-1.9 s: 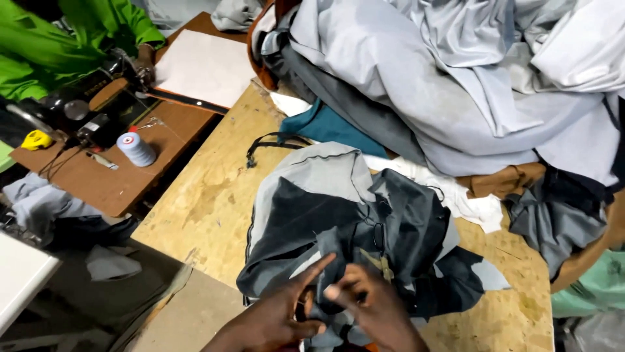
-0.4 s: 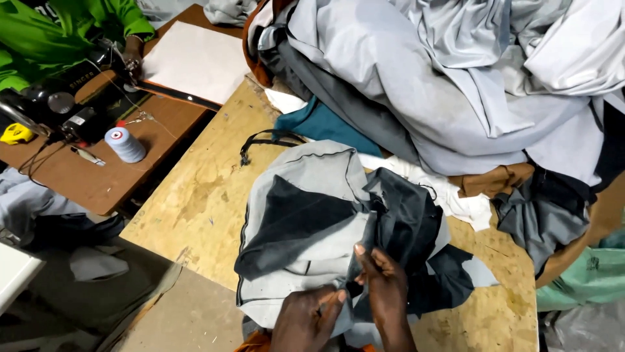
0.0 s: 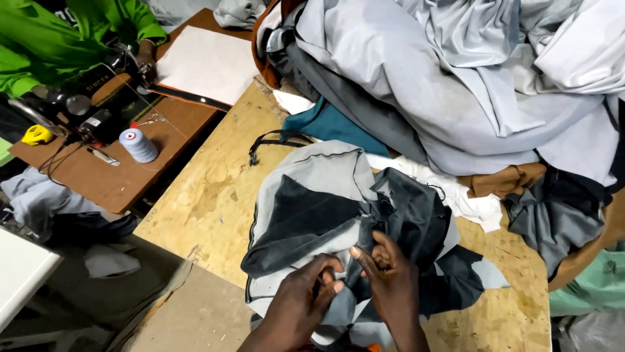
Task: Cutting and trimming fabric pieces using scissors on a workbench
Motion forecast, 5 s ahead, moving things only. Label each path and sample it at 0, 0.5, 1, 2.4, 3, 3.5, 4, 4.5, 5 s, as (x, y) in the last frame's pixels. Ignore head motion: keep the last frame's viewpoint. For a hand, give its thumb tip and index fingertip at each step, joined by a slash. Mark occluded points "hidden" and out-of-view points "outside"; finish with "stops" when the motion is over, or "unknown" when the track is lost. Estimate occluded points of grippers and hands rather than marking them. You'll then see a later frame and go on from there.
scissors with brass blades and black handles: hidden (383, 261) (385, 264) (392, 280) (353, 286) (340, 283) (341, 292) (343, 295) (388, 285)
dark grey fabric piece with light backing: (334, 249) (332, 256) (337, 259) (331, 261) (329, 257) (324, 252) (324, 255) (319, 253) (318, 251)
left hand: (343, 282)/(341, 273) (324, 283)/(337, 273) (307, 296)/(344, 290) (319, 299)/(334, 251) (319, 298)/(336, 248) (311, 294)/(330, 251) (312, 300)/(334, 254) (309, 299)/(328, 251) (313, 297)/(323, 243)
right hand: (356, 253)/(371, 234) (391, 259)/(394, 256) (384, 292)/(381, 289) (385, 293)/(386, 298) (371, 306)/(370, 290) (362, 300)/(361, 290) (356, 303)/(354, 299) (359, 308)/(357, 300) (387, 275)/(388, 267)

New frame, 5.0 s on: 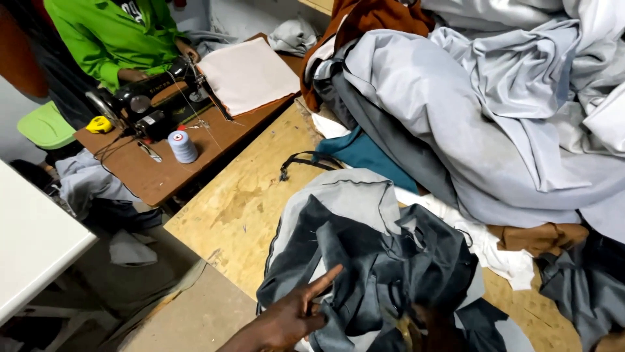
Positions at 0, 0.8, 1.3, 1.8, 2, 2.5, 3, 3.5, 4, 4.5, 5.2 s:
scissors with brass blades and black handles: (400, 323) outside outside outside outside outside (410, 334) (400, 315) (399, 317) (410, 330) (363, 307)
dark grey fabric piece with light backing: (337, 274) (356, 278) (361, 282) (352, 276) (349, 277) (350, 272) (346, 268) (347, 278) stops
left hand: (326, 320)/(343, 266) (355, 315)/(349, 323) (359, 327)/(359, 336) (353, 305)/(345, 298) (354, 313)/(347, 307) (345, 300)/(365, 300) (354, 297)/(351, 298) (328, 298)/(344, 292) (320, 292)/(347, 269) (324, 304)/(344, 266) (326, 306)/(338, 268)
right hand: (401, 311)/(403, 303) (373, 285)/(382, 317) (384, 289)/(379, 316) (355, 290)/(378, 321) (356, 291)/(381, 320) (366, 301)/(360, 296) (354, 303)/(358, 290) (406, 322)/(414, 315) (396, 324)/(407, 325) (402, 337)/(406, 333) (370, 321)/(369, 309)

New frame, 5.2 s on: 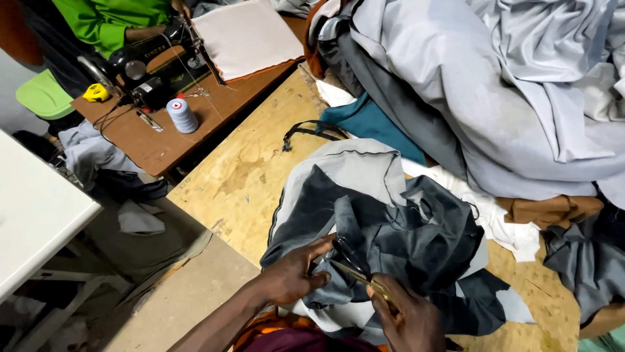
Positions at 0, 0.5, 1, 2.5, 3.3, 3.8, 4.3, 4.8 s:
scissors with brass blades and black handles: (365, 277) (352, 278) (350, 293) (348, 286) (351, 298) (406, 303) (399, 262) (267, 233)
dark grey fabric piece with light backing: (347, 246) (345, 243) (346, 246) (340, 245) (341, 250) (341, 245) (338, 248) (316, 221)
left hand: (328, 275)/(341, 239) (327, 285)/(347, 245) (323, 291)/(346, 255) (320, 290)/(341, 240) (317, 288)/(322, 225) (330, 274)/(329, 236) (321, 262)/(323, 253) (266, 249)/(274, 245)
right hand: (371, 290)/(372, 279) (365, 298)/(363, 283) (359, 312)/(360, 292) (355, 306)/(357, 300) (356, 317)/(358, 309) (397, 305)/(397, 309) (402, 249)/(394, 251) (268, 224)/(272, 218)

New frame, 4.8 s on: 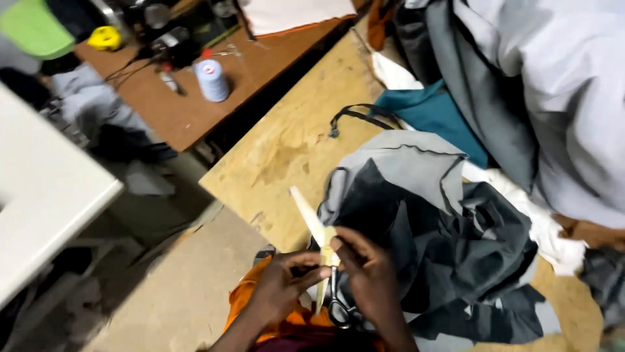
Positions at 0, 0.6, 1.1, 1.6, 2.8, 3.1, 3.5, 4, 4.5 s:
dark grey fabric piece with light backing: (391, 244) (386, 229) (408, 247) (392, 248) (445, 237) (437, 228) (451, 248) (418, 254) (393, 242)
left hand: (331, 270)/(335, 261) (162, 120)/(161, 119) unknown
right hand: (335, 242)/(333, 230) (359, 261)/(356, 253) (408, 287)/(409, 281) (376, 296)/(377, 293) (416, 282)/(429, 279) (462, 289)/(446, 280) (430, 289)/(426, 313) (402, 294)/(405, 295) (367, 297)/(378, 296)

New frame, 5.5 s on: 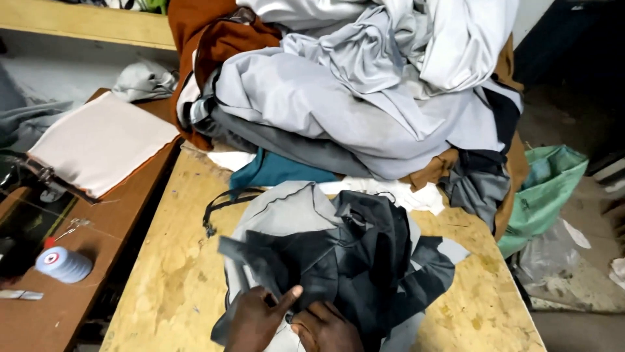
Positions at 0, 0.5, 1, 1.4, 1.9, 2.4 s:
dark grey fabric piece with light backing: (298, 279) (294, 281) (299, 279) (294, 278) (287, 282) (308, 268)
left hand: (299, 288)/(270, 314) (286, 263)/(249, 297) (265, 239)/(276, 269) (253, 245)/(266, 270) (216, 242)/(234, 265) (176, 227)/(207, 241)
right hand: (296, 327)/(296, 324) (308, 319)/(309, 311) (287, 325)/(289, 303) (297, 328)/(297, 320) (335, 325)/(333, 305) (443, 280)/(437, 257)

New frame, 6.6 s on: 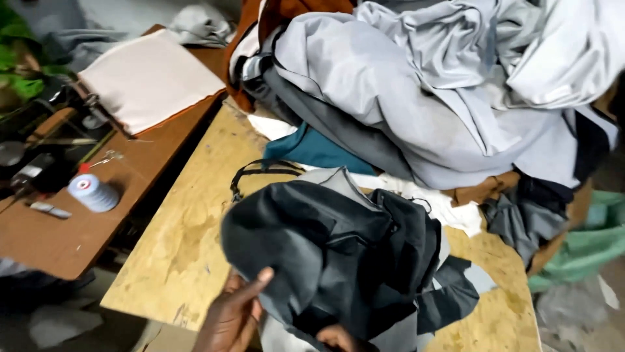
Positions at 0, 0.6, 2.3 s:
dark grey fabric piece with light backing: (308, 259) (289, 261) (296, 274)
left hand: (270, 271)/(260, 237) (240, 310)/(252, 295) (244, 233)/(247, 223)

